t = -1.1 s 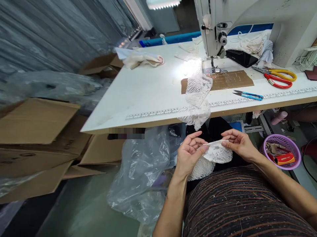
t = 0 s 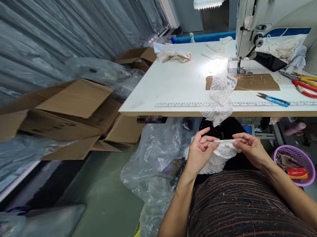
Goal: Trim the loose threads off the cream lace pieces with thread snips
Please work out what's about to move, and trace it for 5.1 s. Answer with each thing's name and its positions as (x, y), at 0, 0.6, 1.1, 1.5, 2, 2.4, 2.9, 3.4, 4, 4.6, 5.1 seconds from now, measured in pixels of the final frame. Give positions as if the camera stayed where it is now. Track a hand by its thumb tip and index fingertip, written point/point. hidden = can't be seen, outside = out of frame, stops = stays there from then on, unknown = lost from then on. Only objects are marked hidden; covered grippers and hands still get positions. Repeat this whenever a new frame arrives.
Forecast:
blue thread snips: (274, 100) (274, 100) (274, 100) (274, 100) (274, 100) (274, 100) (274, 100) (274, 100) (274, 100) (269, 101) (265, 108)
cream lace piece: (225, 149) (225, 146) (224, 142) (227, 141) (228, 142) (229, 143) (228, 143) (215, 167) (215, 154) stops
left hand: (220, 142)/(210, 129) (218, 140)/(211, 132) (218, 138)/(210, 131) (217, 140)/(220, 141) (218, 140)/(219, 141) (219, 140)/(217, 142) (219, 142)/(212, 137) (215, 155)/(212, 147) (195, 133)/(193, 129) (218, 165)/(215, 139) (219, 123)/(217, 129)
right hand: (233, 142)/(232, 137) (231, 139)/(232, 135) (231, 138)/(231, 134) (233, 137)/(232, 133) (233, 138)/(232, 134) (233, 139)/(233, 136) (234, 139)/(233, 135) (221, 158)/(221, 159) (234, 137)/(229, 136) (264, 101)/(261, 98) (269, 103)/(260, 109)

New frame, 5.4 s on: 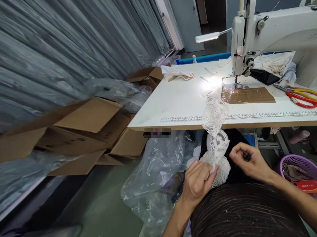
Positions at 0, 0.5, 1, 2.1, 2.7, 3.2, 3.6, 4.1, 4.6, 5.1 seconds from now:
blue thread snips: (246, 156) (235, 180) (227, 157) (237, 144) (234, 147) (237, 156) (237, 162) (235, 153) (226, 152) (232, 155)
cream lace piece: (216, 150) (220, 172) (218, 172) (213, 170) (213, 170) hidden hidden hidden hidden hidden
cream lace piece: (214, 117) (219, 132) (217, 130) (217, 130) (229, 184) (229, 180) (224, 172) (224, 169) (223, 170) (222, 173)
cream lace piece: hidden (213, 102) (213, 102) (213, 102) (216, 127) (217, 127) (216, 130) (216, 127) stops
left hand: (215, 166)/(215, 175) (222, 173)/(225, 155) (219, 162)/(221, 161) (215, 145)/(210, 138) (222, 177)/(220, 184) (228, 170)/(223, 157) (231, 162)/(228, 158) (226, 158)/(226, 157) (225, 157)/(227, 157) (227, 160)/(227, 163)
right hand: (226, 156)/(230, 158) (222, 178)/(219, 185) (226, 150)/(229, 166) (227, 142)/(229, 147) (224, 145)/(221, 153) (226, 155)/(226, 158) (227, 161)/(226, 164) (229, 154)/(230, 160) (223, 149)/(229, 160) (222, 158)/(224, 160)

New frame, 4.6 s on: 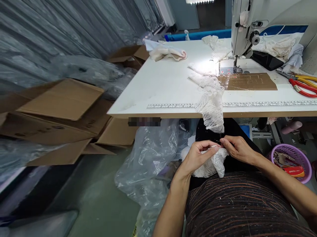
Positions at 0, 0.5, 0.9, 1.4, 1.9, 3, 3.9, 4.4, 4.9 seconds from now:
blue thread snips: (222, 143) (228, 146) (249, 145) (234, 138) (224, 149) (226, 151) (228, 149) (231, 126) (228, 158)
cream lace piece: (218, 160) (217, 163) (208, 159) hidden hidden hidden hidden hidden hidden
cream lace piece: (212, 113) (212, 113) (237, 157) (217, 157) (213, 161) (210, 162) (213, 160) (206, 160) hidden
cream lace piece: (210, 85) (210, 85) (210, 85) (210, 85) (210, 85) (210, 85) (210, 85) (210, 85) (207, 160)
cream lace piece: hidden hidden hidden hidden hidden (209, 99) (209, 99) (209, 99) (201, 122)
left hand: (221, 148)/(222, 148) (223, 151)/(222, 153) (204, 167)/(204, 154) (215, 160)/(214, 156) (218, 159)/(215, 160) (213, 154)/(207, 156) (212, 166)/(211, 154) (202, 135)/(199, 126) (212, 142)/(217, 132)
right hand: (219, 139)/(224, 150) (217, 149)/(219, 151) (239, 150)/(242, 155) (223, 140)/(226, 139) (213, 154)/(214, 155) (213, 155)/(211, 154) (214, 154)/(217, 157) (219, 126)/(220, 121) (218, 164)/(216, 166)

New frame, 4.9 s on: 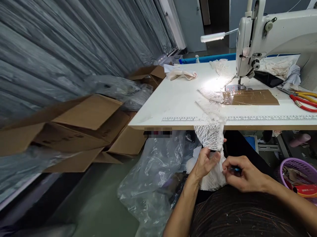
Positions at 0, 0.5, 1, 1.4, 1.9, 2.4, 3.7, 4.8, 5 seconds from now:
blue thread snips: (235, 170) (233, 167) (224, 159) (227, 161) (238, 139) (232, 140) (221, 151) (235, 144) (226, 156)
cream lace piece: (216, 171) (214, 187) (214, 178) (213, 176) (213, 171) (213, 171) hidden hidden hidden
cream lace piece: (210, 134) (215, 141) (215, 141) (215, 141) (215, 141) (216, 141) (216, 165) (219, 158) (214, 172)
left hand: (219, 153)/(224, 144) (218, 170)/(218, 171) (216, 166)/(219, 167) (217, 164)/(217, 169) (219, 142)/(219, 145) (217, 136)/(216, 134) (219, 155)/(222, 158) (219, 170)/(221, 161) (219, 162)/(219, 154)
right hand: (226, 175)/(223, 177) (224, 169)/(226, 177) (216, 158)/(219, 171) (218, 159)/(221, 168) (229, 136)/(226, 135) (220, 141)/(224, 144) (220, 148)/(224, 159) (224, 145)/(229, 149) (216, 159)/(220, 164)

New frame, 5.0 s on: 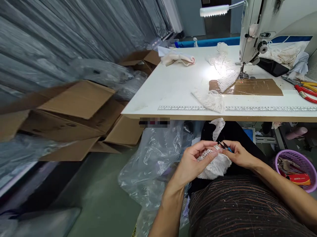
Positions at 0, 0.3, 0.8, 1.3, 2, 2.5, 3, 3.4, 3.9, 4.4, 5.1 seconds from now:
blue thread snips: (226, 147) (229, 152) (231, 147) (239, 133) (235, 152) (232, 156) (218, 150) (216, 152) (235, 138) (234, 133) (231, 153)
cream lace piece: (217, 128) (217, 128) (217, 128) (217, 127) (215, 163) (215, 167) (214, 167) (214, 167) (212, 164) (212, 164) hidden
cream lace piece: (210, 101) (210, 101) (210, 101) (210, 101) (207, 122) (219, 135) (219, 135) (219, 135) (208, 131) (214, 131) (213, 163)
cream lace piece: (227, 79) (227, 79) (227, 79) (227, 79) (227, 79) (227, 79) (227, 79) (227, 79) (227, 79) (227, 79) (225, 118)
left hand: (219, 153)/(218, 145) (217, 153)/(214, 136) (211, 164)/(212, 152) (213, 126)/(214, 127) (214, 150)/(212, 135) (217, 156)/(218, 154) (214, 154)/(216, 154) (215, 152)/(215, 155) (211, 139)/(206, 132) (220, 135)/(218, 136) (222, 149)/(224, 150)
right hand: (215, 149)/(219, 154) (219, 158)/(216, 160) (220, 150)/(220, 156) (230, 129)/(226, 129) (220, 154)/(219, 160) (221, 157)/(223, 164) (213, 147)/(218, 159) (215, 150)/(217, 161) (224, 137)/(224, 140) (223, 131)/(221, 134) (221, 156)/(216, 159)

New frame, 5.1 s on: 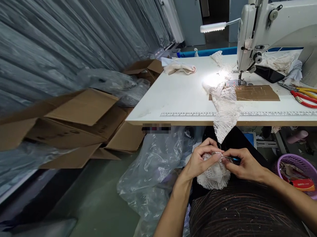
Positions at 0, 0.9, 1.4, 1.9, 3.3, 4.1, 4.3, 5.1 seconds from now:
blue thread snips: (232, 158) (220, 148) (233, 149) (247, 133) (234, 146) (234, 144) (228, 152) (247, 146)
cream lace piece: (225, 123) (225, 119) (225, 119) (236, 139) (222, 162) (224, 165) (215, 169) (219, 174)
cream lace piece: (223, 94) (223, 94) (223, 94) (223, 94) (223, 94) (223, 94) (223, 94) (208, 162)
left hand: (223, 154)/(225, 154) (219, 151)/(217, 156) (213, 148)/(216, 143) (212, 160)/(214, 155) (221, 145)/(223, 140) (219, 166)/(220, 149) (212, 162)/(211, 149) (204, 169)/(204, 178)
right hand: (222, 161)/(217, 164) (217, 148)/(222, 157) (221, 153)/(224, 155) (236, 134)/(238, 137) (227, 147)/(223, 150) (224, 145)/(226, 152) (223, 151)/(223, 156) (236, 143)/(235, 155)

